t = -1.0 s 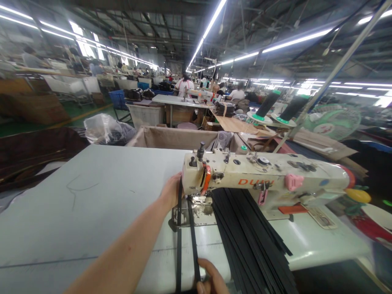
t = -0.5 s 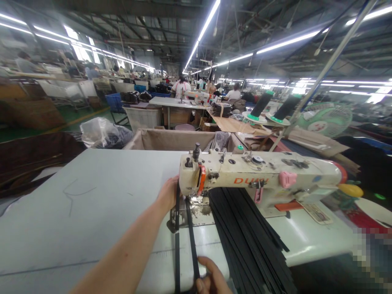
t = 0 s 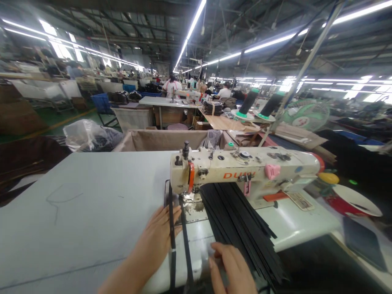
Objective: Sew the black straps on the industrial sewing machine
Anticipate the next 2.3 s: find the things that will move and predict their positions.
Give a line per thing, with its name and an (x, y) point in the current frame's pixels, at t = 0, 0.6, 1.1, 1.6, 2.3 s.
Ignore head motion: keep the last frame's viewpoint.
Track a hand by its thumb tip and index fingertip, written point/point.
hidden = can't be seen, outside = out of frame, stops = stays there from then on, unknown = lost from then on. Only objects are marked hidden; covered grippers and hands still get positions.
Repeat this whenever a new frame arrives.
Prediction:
black fabric strap: (186, 238) (184, 218) (182, 208) hidden hidden
left hand: (178, 227)/(182, 210) (177, 226)/(183, 211) (178, 224)/(183, 209) (180, 220)/(184, 204) (167, 217)/(174, 207)
right hand: (211, 261)/(207, 249) (215, 242)/(228, 223) (214, 239)/(227, 223) (217, 238)/(228, 221) (216, 242)/(229, 222)

